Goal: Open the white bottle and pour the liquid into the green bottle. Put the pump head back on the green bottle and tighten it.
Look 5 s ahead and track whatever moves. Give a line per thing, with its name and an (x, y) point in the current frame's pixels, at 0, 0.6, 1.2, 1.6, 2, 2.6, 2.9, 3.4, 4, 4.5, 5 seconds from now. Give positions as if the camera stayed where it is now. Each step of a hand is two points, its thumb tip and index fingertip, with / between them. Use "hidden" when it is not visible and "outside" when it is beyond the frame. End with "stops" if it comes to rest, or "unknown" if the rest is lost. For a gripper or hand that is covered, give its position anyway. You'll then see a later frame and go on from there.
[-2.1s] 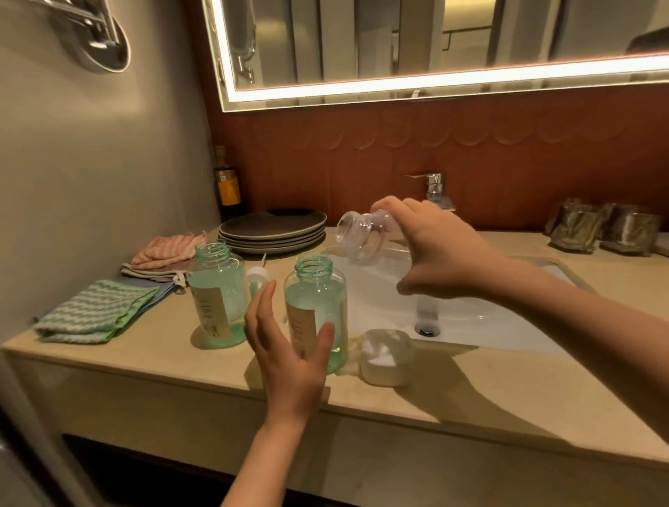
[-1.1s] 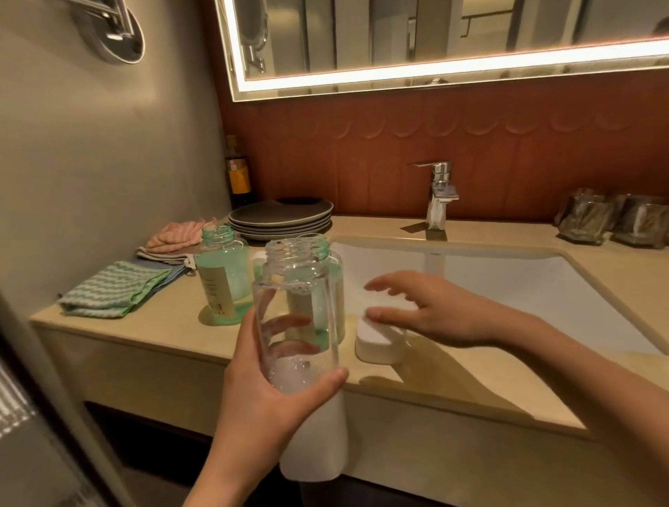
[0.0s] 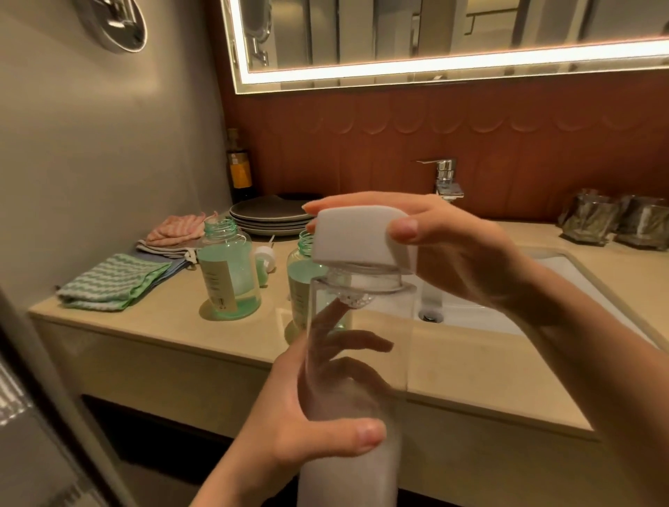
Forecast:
tall clear-white bottle: (355, 392) (352, 398) (371, 412) (353, 400) (340, 397) (341, 396) (336, 398) (335, 398) (169, 324) (140, 258) (152, 255)
white bottle cap: (362, 238) (370, 253) (372, 260) (371, 277) (353, 270) (365, 278) (366, 289) (350, 298) (138, 224) (104, 181) (127, 186)
left hand: (378, 432)/(368, 299) (388, 431)/(367, 297) (375, 450)/(414, 337) (389, 436)/(367, 313) (369, 428)/(355, 307) (394, 433)/(351, 293) (390, 447)/(352, 299) (384, 447)/(342, 307) (228, 333)/(140, 241) (182, 249)/(90, 213) (193, 266)/(112, 241)
right hand: (376, 242)/(309, 211) (340, 250)/(313, 228) (392, 252)/(317, 221) (328, 270)/(328, 267) (392, 185)/(341, 207) (323, 224)/(298, 234) (349, 279)/(339, 270) (326, 288)/(303, 263) (218, 190)/(217, 196) (250, 157)/(247, 179) (265, 164)/(258, 170)

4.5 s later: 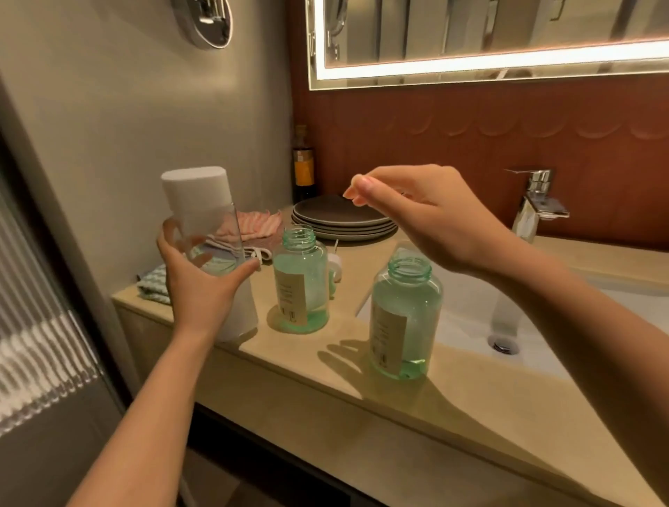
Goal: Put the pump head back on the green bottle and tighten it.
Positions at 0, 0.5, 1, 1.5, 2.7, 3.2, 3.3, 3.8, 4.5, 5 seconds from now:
white bottle cap: (197, 188) (213, 191) stops
green labelled bottle: (403, 319) (403, 319) (403, 319) (392, 321) (367, 312) (368, 310) (369, 312) stops
green and white pump head: (333, 269) (333, 269) (333, 269) (333, 269) (333, 269) (338, 271) (349, 265) (415, 227) (396, 149) (366, 223)
left hand: (259, 258)/(176, 215) (264, 273)/(190, 241) (307, 320)/(252, 285) (418, 348)/(349, 266) (402, 332)/(341, 279) (402, 334)/(340, 280) (402, 335)/(339, 280) (401, 338)/(335, 279) (401, 337)/(333, 281) (402, 339)/(328, 284)
right hand: (357, 172)/(343, 194) (367, 179)/(352, 183) (404, 267)/(419, 191) (380, 306)/(401, 268) unknown

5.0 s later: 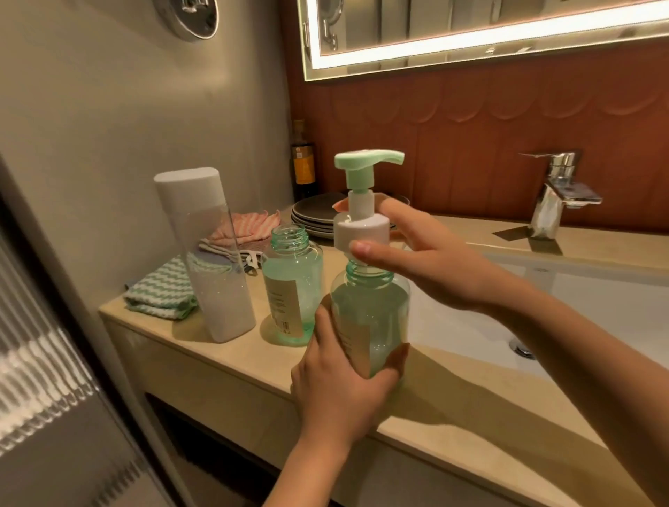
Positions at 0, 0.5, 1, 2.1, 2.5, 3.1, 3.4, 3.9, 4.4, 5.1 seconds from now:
green and white pump head: (362, 217) (373, 226) (368, 248) (380, 239) (373, 251) stops
right hand: (346, 242)/(338, 225) (362, 256)/(338, 231) (378, 211)/(337, 206) (356, 259)/(343, 234) (322, 286)/(345, 242) (341, 266)/(351, 232) (367, 237)/(335, 222) (349, 237)/(336, 222) (318, 274)/(348, 227) (347, 238)/(329, 207)

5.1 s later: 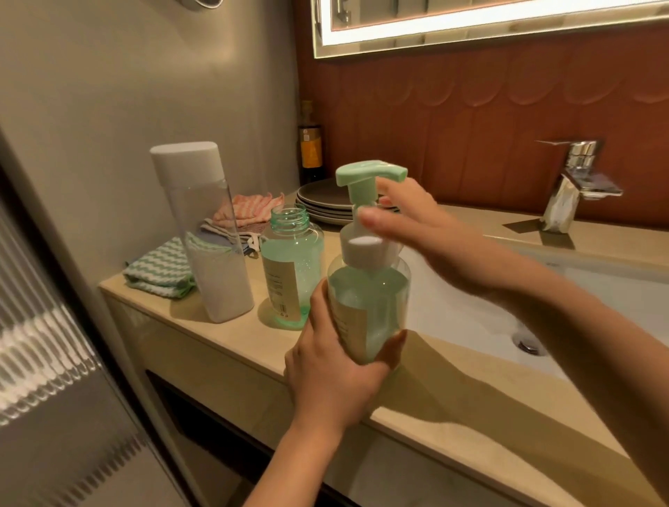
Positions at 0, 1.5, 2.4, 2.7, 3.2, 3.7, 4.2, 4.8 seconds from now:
right hand: (346, 217)/(331, 186) (364, 241)/(339, 225) (352, 257)/(352, 223) (340, 217)/(335, 199) (365, 251)/(346, 230) (321, 237)/(337, 226) (365, 232)/(327, 214) (314, 237)/(349, 224)

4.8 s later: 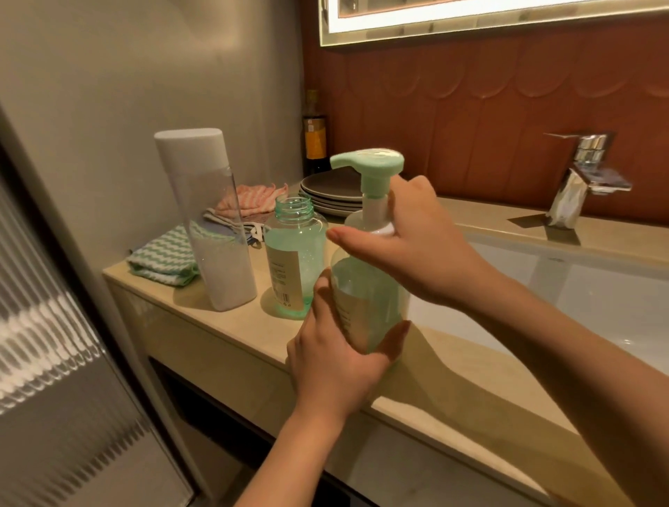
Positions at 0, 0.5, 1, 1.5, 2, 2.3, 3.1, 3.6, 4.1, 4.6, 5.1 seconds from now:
right hand: (319, 226)/(354, 213) (347, 230)/(336, 221) (338, 233)/(339, 217) (336, 242)/(342, 220) (361, 226)/(331, 210) (352, 243)/(342, 219) (361, 238)/(340, 218) (327, 243)/(370, 215) (332, 237)/(327, 209) (348, 248)/(339, 221) (335, 239)/(335, 221)

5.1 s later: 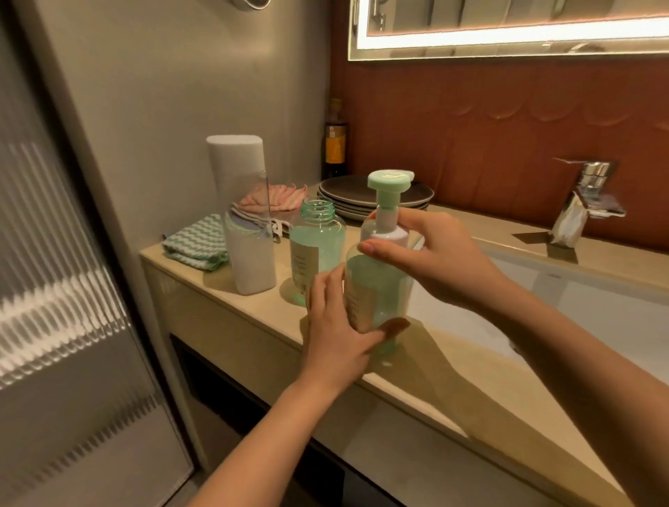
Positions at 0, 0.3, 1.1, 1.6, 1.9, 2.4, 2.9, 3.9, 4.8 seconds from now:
green labelled bottle: (377, 293) (375, 294) (338, 262) (307, 217) (310, 246) stops
green labelled bottle: (316, 251) (316, 251) (268, 270) (291, 270) (342, 281) (360, 275) (361, 272) (365, 281) (395, 287)
green and white pump head: (386, 223) (385, 222) (346, 200) (309, 183) (312, 190) stops
green and white pump head: hidden hidden (308, 226) hidden hidden hidden hidden (483, 92) (403, 196)
left hand: (415, 315)/(352, 260) (319, 257)/(292, 227) (303, 280)/(258, 227) (333, 292)/(286, 227) (381, 300)/(332, 231) (399, 301)/(340, 234) (399, 307)/(341, 238) (397, 296)/(331, 246) (429, 309)/(358, 245)
right hand: (355, 238)/(355, 223) (357, 236)/(356, 222) (319, 209)/(329, 200) (275, 184)/(291, 188) (345, 167)/(340, 180) (364, 218)/(352, 230) (314, 216)/(316, 220) outside/(488, 57) (367, 137)/(382, 162)

